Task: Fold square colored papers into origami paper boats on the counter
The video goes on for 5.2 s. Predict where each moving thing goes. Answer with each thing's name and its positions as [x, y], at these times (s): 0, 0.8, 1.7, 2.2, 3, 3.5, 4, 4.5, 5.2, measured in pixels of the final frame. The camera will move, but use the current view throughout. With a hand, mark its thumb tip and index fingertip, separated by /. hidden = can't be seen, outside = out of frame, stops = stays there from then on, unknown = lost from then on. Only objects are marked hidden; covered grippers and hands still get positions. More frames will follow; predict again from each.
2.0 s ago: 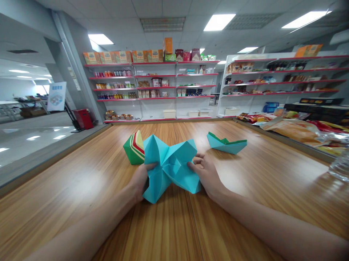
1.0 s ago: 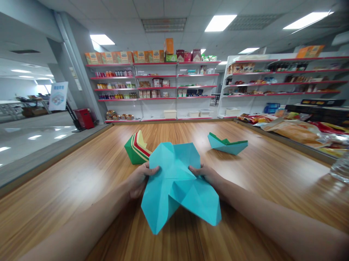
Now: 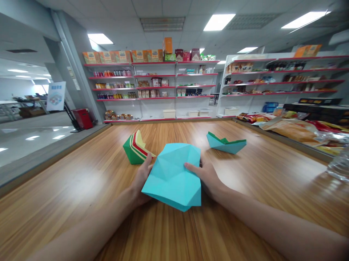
light blue origami paper: [174, 176] [177, 186] [170, 193] [173, 170] [165, 173] [161, 185] [166, 193] [170, 188] [172, 194]
stack of green, red and yellow paper boats: [136, 149] [136, 149] [120, 144] stops
right hand: [186, 164]/[186, 158] [177, 198]/[166, 174] [178, 185]/[181, 168] [189, 171]/[193, 167] [175, 207]/[164, 194] [173, 206]/[162, 191] [174, 204]/[168, 178] [189, 167]/[192, 157] [190, 168]/[187, 154]

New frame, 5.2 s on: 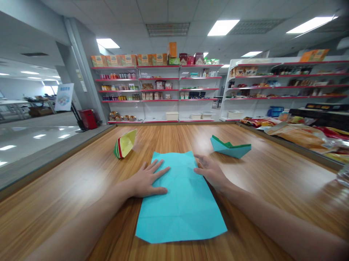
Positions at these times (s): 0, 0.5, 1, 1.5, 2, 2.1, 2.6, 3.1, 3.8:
light blue origami paper: [178, 196] [175, 183] [171, 189] [172, 189] [170, 190] [171, 189] [183, 184] [183, 184] [188, 189]
left hand: [165, 193]/[170, 168] [164, 176]/[155, 150] [157, 168]/[158, 169] [157, 186]/[166, 181] [154, 179]/[165, 175] [163, 189]/[170, 173] unknown
right hand: [195, 170]/[192, 156] [198, 171]/[201, 154] [195, 174]/[194, 174] [193, 178]/[188, 178] [183, 204]/[169, 194] [183, 202]/[170, 190] [192, 174]/[194, 162] [193, 174]/[195, 164] [199, 164]/[199, 160]

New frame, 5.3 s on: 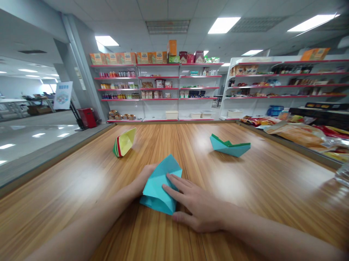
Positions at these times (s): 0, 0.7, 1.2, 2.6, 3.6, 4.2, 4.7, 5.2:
light blue origami paper: [161, 185] [170, 186] [167, 194] [178, 176] [175, 184] [184, 194] [184, 185] [179, 175]
right hand: [175, 220]/[164, 186] [178, 252]/[156, 208] [177, 199]/[165, 187] [183, 185]/[183, 176] [187, 202]/[174, 189] [182, 181]/[185, 183] [186, 177]/[181, 170] [178, 215]/[166, 194]

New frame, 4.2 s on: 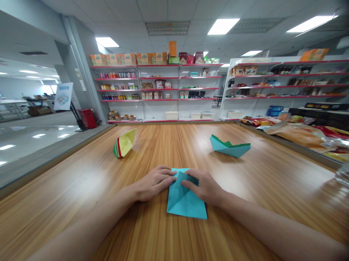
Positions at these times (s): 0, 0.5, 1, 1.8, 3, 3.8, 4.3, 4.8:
light blue origami paper: [184, 194] [184, 186] [179, 176] [180, 178] [175, 171] [181, 183] [180, 198] [180, 199]
left hand: [173, 184]/[182, 182] [175, 189]/[182, 176] [170, 182]/[175, 170] [170, 197]/[180, 178] [161, 163]/[162, 167] [176, 192]/[173, 167] [171, 204]/[181, 178] [169, 207]/[180, 178]
right hand: [182, 182]/[185, 183] [187, 178]/[181, 171] [178, 216]/[166, 194] [186, 178]/[182, 166] [193, 176]/[180, 176] [186, 182]/[179, 165] [184, 210]/[170, 198] [186, 178]/[178, 169]

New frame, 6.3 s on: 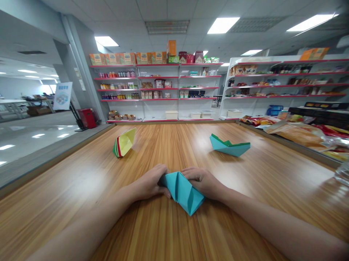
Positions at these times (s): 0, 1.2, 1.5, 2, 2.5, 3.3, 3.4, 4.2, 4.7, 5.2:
light blue origami paper: [183, 191] [179, 183] [180, 187] [181, 187] [167, 183] [171, 186] [170, 187] [169, 192] [169, 192] [172, 190]
left hand: [173, 195]/[168, 181] [168, 172]/[167, 161] [169, 179]/[174, 178] [167, 184]/[175, 184] [161, 172]/[165, 178] [166, 172]/[171, 170] [167, 174]/[173, 171] [164, 191]/[178, 176] [165, 191]/[178, 175] [166, 206]/[179, 173]
right hand: [186, 181]/[178, 182] [185, 179]/[182, 174] [185, 180]/[181, 175] [185, 179]/[183, 175] [183, 199]/[177, 195] [181, 203]/[168, 186] [181, 205]/[168, 186] [180, 206]/[168, 192] [178, 217]/[165, 207] [190, 173]/[185, 166]

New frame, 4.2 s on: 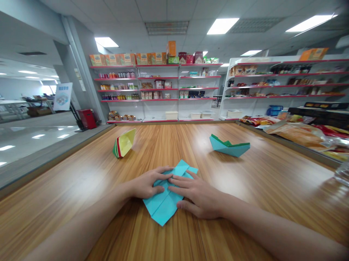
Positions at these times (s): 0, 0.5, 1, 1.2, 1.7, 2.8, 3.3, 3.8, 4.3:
light blue origami paper: [168, 193] [169, 192] [171, 191] [171, 191] [174, 188] [161, 180] [164, 186] [168, 187] [168, 188]
left hand: [164, 192]/[177, 176] [165, 191]/[178, 176] [165, 206]/[178, 174] [165, 207]/[178, 173] [168, 204]/[176, 172] unknown
right hand: [179, 207]/[167, 192] [178, 218]/[165, 208] [190, 174]/[185, 167] [190, 174]/[185, 168] [188, 168]/[193, 152] [183, 192]/[176, 193] [182, 193]/[176, 193] [178, 191]/[174, 176] [178, 194]/[176, 178]

